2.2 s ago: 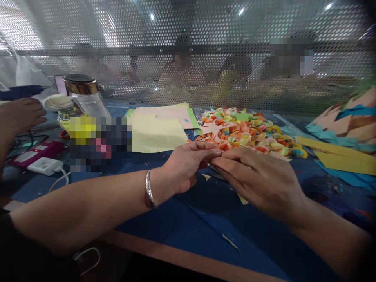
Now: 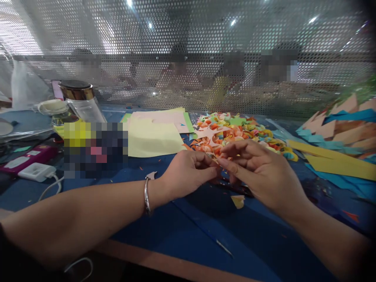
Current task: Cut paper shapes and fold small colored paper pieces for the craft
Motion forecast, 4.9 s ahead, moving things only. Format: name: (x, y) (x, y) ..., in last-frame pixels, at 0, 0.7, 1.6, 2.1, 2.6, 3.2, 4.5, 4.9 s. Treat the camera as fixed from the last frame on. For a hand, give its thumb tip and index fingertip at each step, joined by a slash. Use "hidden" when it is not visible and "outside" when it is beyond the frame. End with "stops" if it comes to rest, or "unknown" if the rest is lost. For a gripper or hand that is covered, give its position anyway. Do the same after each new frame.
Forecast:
small orange paper cutout: (215, 160) (218, 164) (221, 152) stops
left hand: (224, 172)/(218, 177) (227, 173)/(218, 165) (211, 151)/(202, 148) (208, 149)/(201, 148) (209, 149)/(202, 148) stops
right hand: (216, 162)/(223, 156) (217, 160)/(225, 156) (235, 147)/(237, 149) (236, 148)/(236, 147) (239, 147)/(239, 144) (235, 149)/(233, 147) stops

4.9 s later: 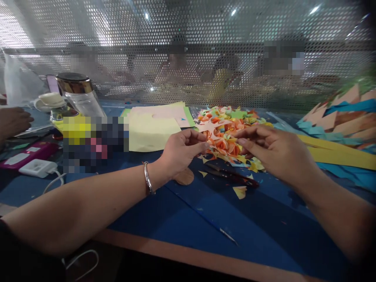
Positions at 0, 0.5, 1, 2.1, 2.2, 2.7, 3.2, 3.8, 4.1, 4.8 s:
thin blue paintbrush: (206, 218) (206, 218) (206, 218) (206, 218) (206, 218) (205, 213) (205, 208) (223, 156) stops
small orange paper cutout: (222, 143) (223, 145) (216, 146) (216, 146) (215, 145) (214, 144) (208, 141) (210, 151) (210, 153) (210, 158)
left hand: (213, 143)/(206, 142) (215, 147)/(207, 144) (214, 147)/(206, 142) (211, 144)/(205, 141) (211, 143)/(205, 140) (210, 141)/(204, 138) (207, 138)/(202, 134) (212, 148)/(207, 144) (215, 153)/(212, 148) (219, 143)/(218, 156)
right hand: (235, 140)/(234, 139) (234, 142)/(232, 140) (225, 164)/(230, 168) (233, 171)/(240, 173) (232, 168)/(238, 171) (201, 216)/(208, 214) (219, 208)/(220, 212) (238, 159)/(241, 164) (239, 154)/(241, 159) (237, 156)/(235, 158)

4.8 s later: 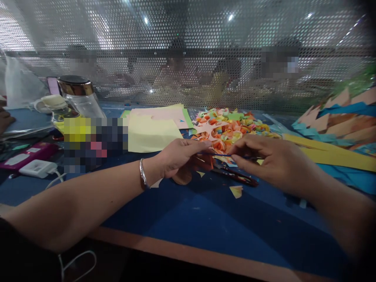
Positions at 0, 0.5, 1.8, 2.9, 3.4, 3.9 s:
thin blue paintbrush: (222, 155) (223, 157) (220, 161) (217, 162) (217, 160) (221, 154)
small orange paper cutout: (208, 158) (211, 160) (210, 157) (207, 155) (206, 153) (201, 148)
left hand: (216, 144)/(215, 156) (217, 157)/(213, 159) (215, 157)/(213, 150) (213, 161)/(202, 144) (214, 162)/(200, 141) (210, 152)/(198, 135)
right hand: (234, 156)/(231, 159) (231, 158)/(230, 160) (226, 163)/(228, 170) (224, 164)/(226, 168) (224, 163)/(224, 166) (229, 157)/(229, 163)

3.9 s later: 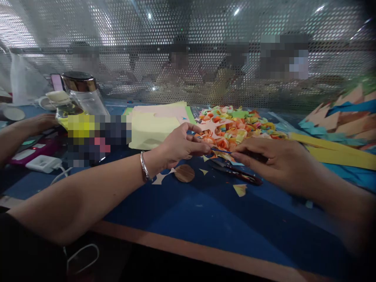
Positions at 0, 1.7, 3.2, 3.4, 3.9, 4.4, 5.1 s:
thin blue paintbrush: (224, 151) (222, 149) (219, 191) stops
small orange paper cutout: (204, 145) (192, 146) (218, 153) (218, 153) (220, 156) (220, 153) (217, 156)
left hand: (213, 150)/(201, 132) (200, 135)/(187, 121) (222, 158)/(214, 148) (222, 159)/(213, 149) (221, 160)/(220, 152) (220, 154)/(216, 149) (223, 168)/(215, 149)
right hand: (233, 155)/(232, 161) (234, 154)/(239, 164) (225, 156)/(226, 165) (226, 157)/(223, 162) (228, 157)/(225, 162) (227, 156)/(223, 159) (226, 159)/(218, 160)

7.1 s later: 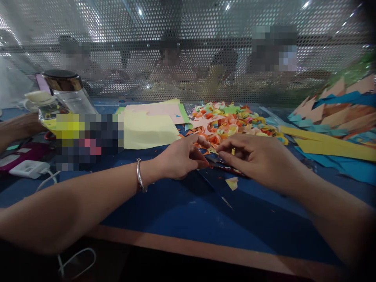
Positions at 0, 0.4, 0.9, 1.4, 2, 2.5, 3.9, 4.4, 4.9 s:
small orange paper cutout: (212, 154) (215, 149) (222, 145) (226, 138) (216, 141) (217, 138) (216, 143) (214, 145) (208, 158)
small folded yellow paper piece: (232, 183) (232, 183) (224, 164) (215, 144) (212, 139) (213, 139) (215, 146) (213, 149) (207, 164)
left hand: (213, 166)/(210, 150) (202, 161)/(211, 153) (241, 183)/(227, 181) (216, 144)/(211, 150) (211, 140)/(207, 144) (214, 138)/(207, 142) (211, 148)/(211, 150) (213, 146)/(209, 143) (210, 159)/(208, 152)
right hand: (221, 153)/(219, 157) (221, 152)/(219, 155) (226, 144)/(227, 149) (229, 136)/(228, 141) (215, 144)/(215, 146) (218, 142)/(217, 144) (218, 148)/(215, 151) (219, 152)/(215, 156) (212, 162)/(204, 157)

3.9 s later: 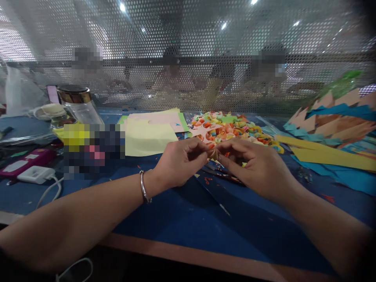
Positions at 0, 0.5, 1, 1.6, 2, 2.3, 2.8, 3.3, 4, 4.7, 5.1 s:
small orange paper cutout: (214, 151) (212, 153) (206, 166) (207, 168) (213, 164) stops
small folded yellow paper piece: (212, 154) (210, 157) (205, 171) (205, 173) (211, 167) stops
left hand: (209, 156)/(210, 158) (211, 154)/(207, 151) (208, 167)/(206, 160) (208, 157)/(205, 153) (218, 170)/(210, 146) (216, 169)/(209, 145) (212, 167)/(210, 145) (215, 170)/(210, 144) (211, 166)/(208, 144) (208, 171)/(209, 143) (208, 168)/(208, 143)
right hand: (216, 156)/(213, 158) (217, 159)/(213, 163) (210, 170)/(202, 164) (211, 173)/(206, 174) (210, 165)/(212, 167) (213, 165)/(213, 167) (212, 166)/(211, 169) (210, 167)/(210, 168) (213, 167)/(212, 169) stops

